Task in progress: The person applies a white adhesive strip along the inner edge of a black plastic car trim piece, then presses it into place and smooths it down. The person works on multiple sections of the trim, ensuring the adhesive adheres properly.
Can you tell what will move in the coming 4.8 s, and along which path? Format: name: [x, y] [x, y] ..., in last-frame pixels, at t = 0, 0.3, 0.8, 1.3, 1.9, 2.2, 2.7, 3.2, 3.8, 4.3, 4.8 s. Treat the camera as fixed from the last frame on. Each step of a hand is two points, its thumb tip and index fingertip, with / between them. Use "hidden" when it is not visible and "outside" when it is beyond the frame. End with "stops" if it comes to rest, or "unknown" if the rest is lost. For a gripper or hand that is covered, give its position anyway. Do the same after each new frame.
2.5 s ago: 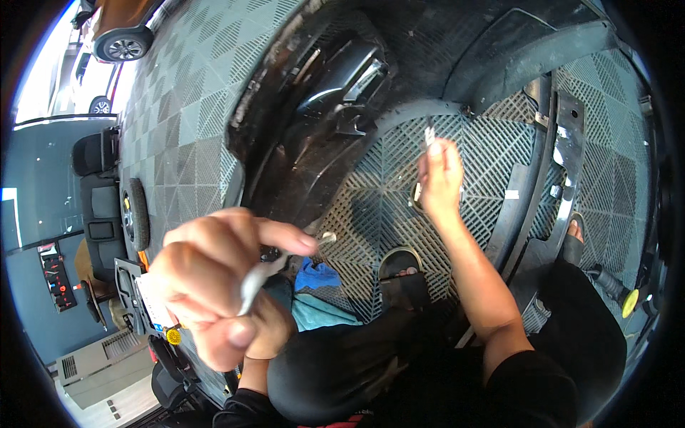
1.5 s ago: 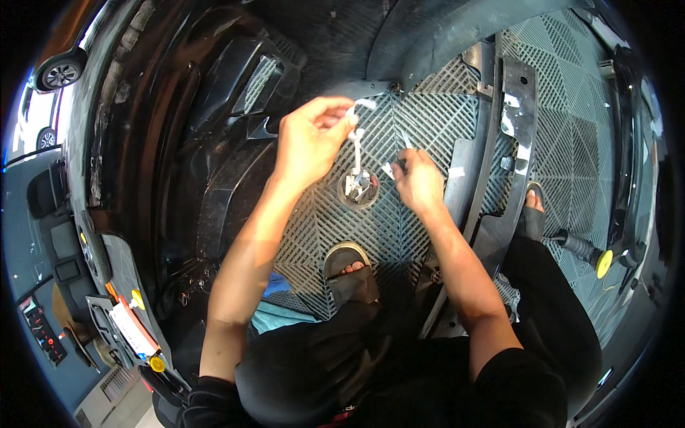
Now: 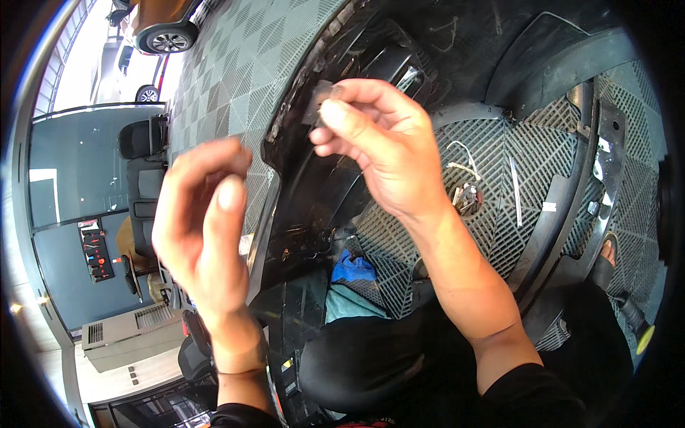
metal razor blade: [319, 103] [301, 113] [296, 117] [297, 117] [292, 115] [292, 115] [297, 111] [292, 114] stops
black plastic car bumper: [391, 64] [381, 73] [375, 72] [371, 70] stops
left hand: [231, 183]/[228, 147] [301, 154]/[282, 93] [301, 143]/[277, 94] [304, 146]/[279, 99] [302, 144]/[278, 99] [309, 148]/[279, 97] [310, 155]/[279, 98] [306, 170]/[279, 100] [289, 172]/[276, 96] stops
right hand: [332, 108]/[328, 95] [315, 118]/[308, 108] [303, 121]/[306, 115] [298, 124]/[307, 118] [293, 124]/[302, 117] [300, 122]/[308, 114] [300, 118]/[311, 109] [293, 118]/[303, 110] [287, 124]/[301, 117] [297, 122]/[305, 116] [291, 125]/[304, 119]

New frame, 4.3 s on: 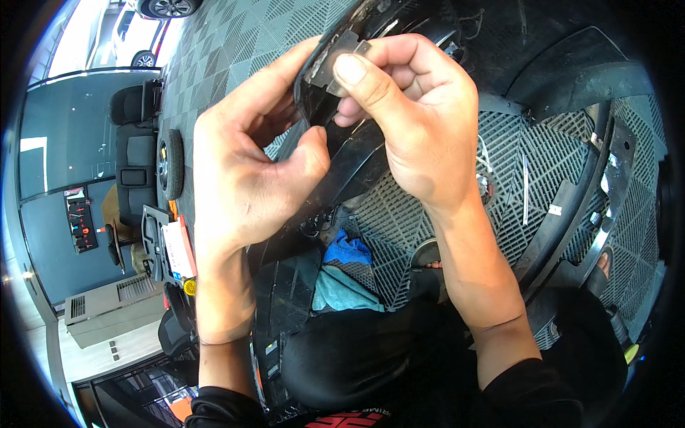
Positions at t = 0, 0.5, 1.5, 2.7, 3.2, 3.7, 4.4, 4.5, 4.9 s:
black plastic car bumper: [439, 30] [434, 29] [434, 19] [425, 25] [424, 23] [424, 22] [423, 29] stops
left hand: [324, 133]/[317, 43] [321, 134]/[314, 41] [326, 104]/[319, 38] [324, 120]/[322, 45] [321, 119]/[322, 41] [323, 120]/[325, 43] stops
right hand: [344, 69]/[350, 66] [334, 72]/[347, 70] [340, 69]/[352, 67] [337, 64]/[350, 70] [334, 62]/[349, 65] [336, 63]/[344, 68] [334, 70]/[337, 99] stops

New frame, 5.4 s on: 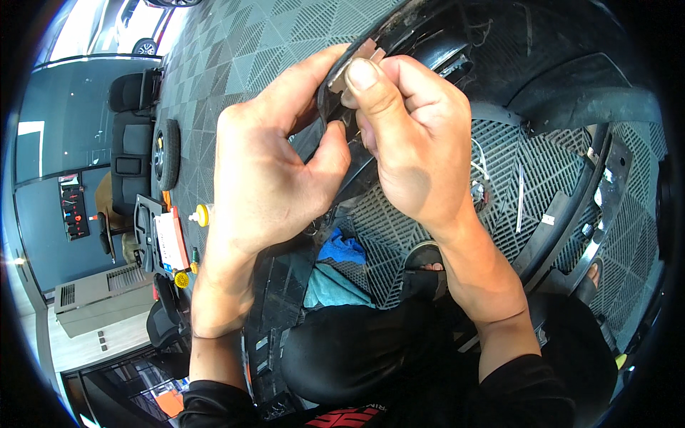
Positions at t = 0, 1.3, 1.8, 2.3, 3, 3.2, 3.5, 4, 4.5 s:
black plastic car bumper: [444, 43] [448, 45] [452, 49] [451, 51] [448, 48] [450, 48] [454, 50] stops
right hand: [356, 73]/[357, 111] [364, 68]/[353, 84] [357, 72]/[352, 100] [353, 71]/[344, 104] [352, 68]/[344, 105] [357, 78]/[353, 100] [367, 76]/[359, 92] [376, 69]/[359, 85] [366, 64]/[360, 90]

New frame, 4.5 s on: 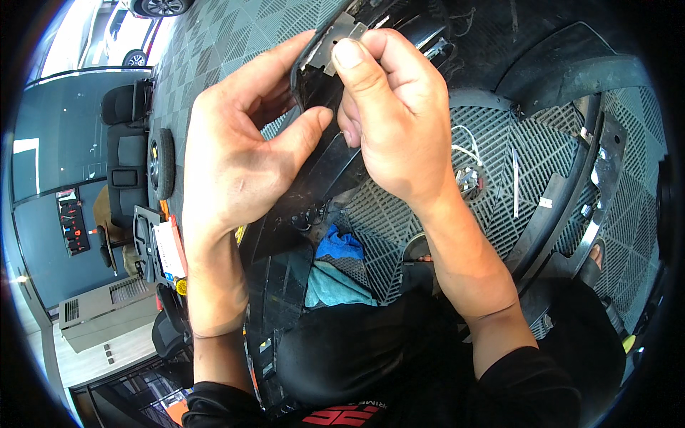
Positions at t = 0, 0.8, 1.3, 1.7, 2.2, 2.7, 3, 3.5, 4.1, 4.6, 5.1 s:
metal razor blade: [335, 42] [327, 52] [325, 51] [322, 50] [329, 54] [329, 50] [332, 52] [333, 50] [332, 44] [331, 50] [392, 68]
left hand: [334, 114]/[315, 36] [333, 118]/[313, 35] [333, 116]/[316, 35] [324, 89]/[315, 37] [320, 95]/[320, 42] [318, 106]/[314, 43] [319, 108]/[321, 45] [322, 113]/[318, 44] [318, 115]/[314, 44] [321, 114]/[314, 42] [349, 90]/[320, 39]
right hand: [339, 49]/[336, 76] [333, 62]/[331, 87] [332, 55]/[335, 85] [326, 57]/[333, 86] [332, 58]/[330, 85] [331, 56]/[328, 99] [332, 65]/[338, 87] [331, 62]/[341, 94] [337, 49]/[325, 76] [336, 59]/[333, 89] [396, 75]/[390, 84]

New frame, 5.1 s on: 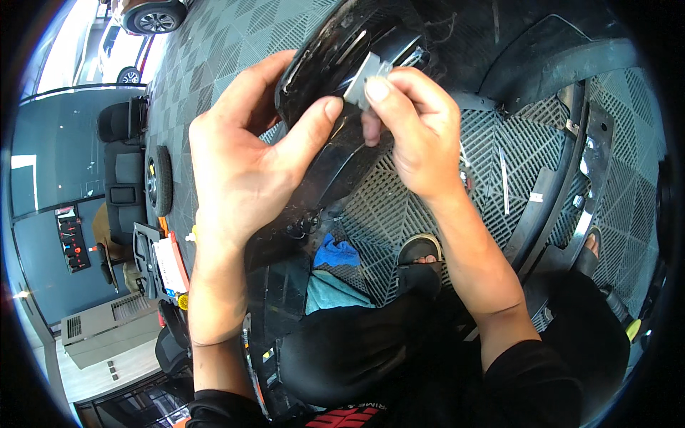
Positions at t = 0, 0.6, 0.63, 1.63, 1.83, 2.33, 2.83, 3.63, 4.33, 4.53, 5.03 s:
metal razor blade: [366, 80] [404, 98] [403, 99] [321, 63] [321, 63] [321, 58] [317, 60] [315, 63] [307, 72] [315, 67] [309, 70]
black plastic car bumper: [398, 43] [399, 59] [398, 59] [346, 137] [345, 137] [341, 141] [339, 145] [336, 146] [338, 145] [338, 145] [333, 148]
left hand: [327, 104]/[300, 59] [311, 73]/[294, 63] [309, 72]/[293, 62] [307, 114]/[287, 74] stops
right hand: [369, 86]/[365, 95] [414, 97]/[410, 91] [412, 97]/[408, 91] [327, 71]/[334, 50] [332, 70]/[335, 48] [326, 65]/[333, 44] [323, 66]/[328, 50] [321, 68]/[325, 57] [316, 71]/[322, 59] [318, 68]/[324, 57] [315, 74]/[321, 62]

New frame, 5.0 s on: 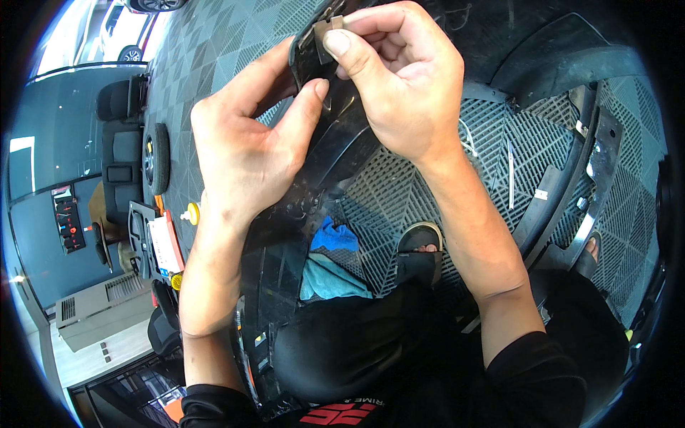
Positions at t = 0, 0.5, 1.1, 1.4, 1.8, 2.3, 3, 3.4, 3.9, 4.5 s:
metal razor blade: [326, 36] [327, 36] [327, 38] [319, 39] stops

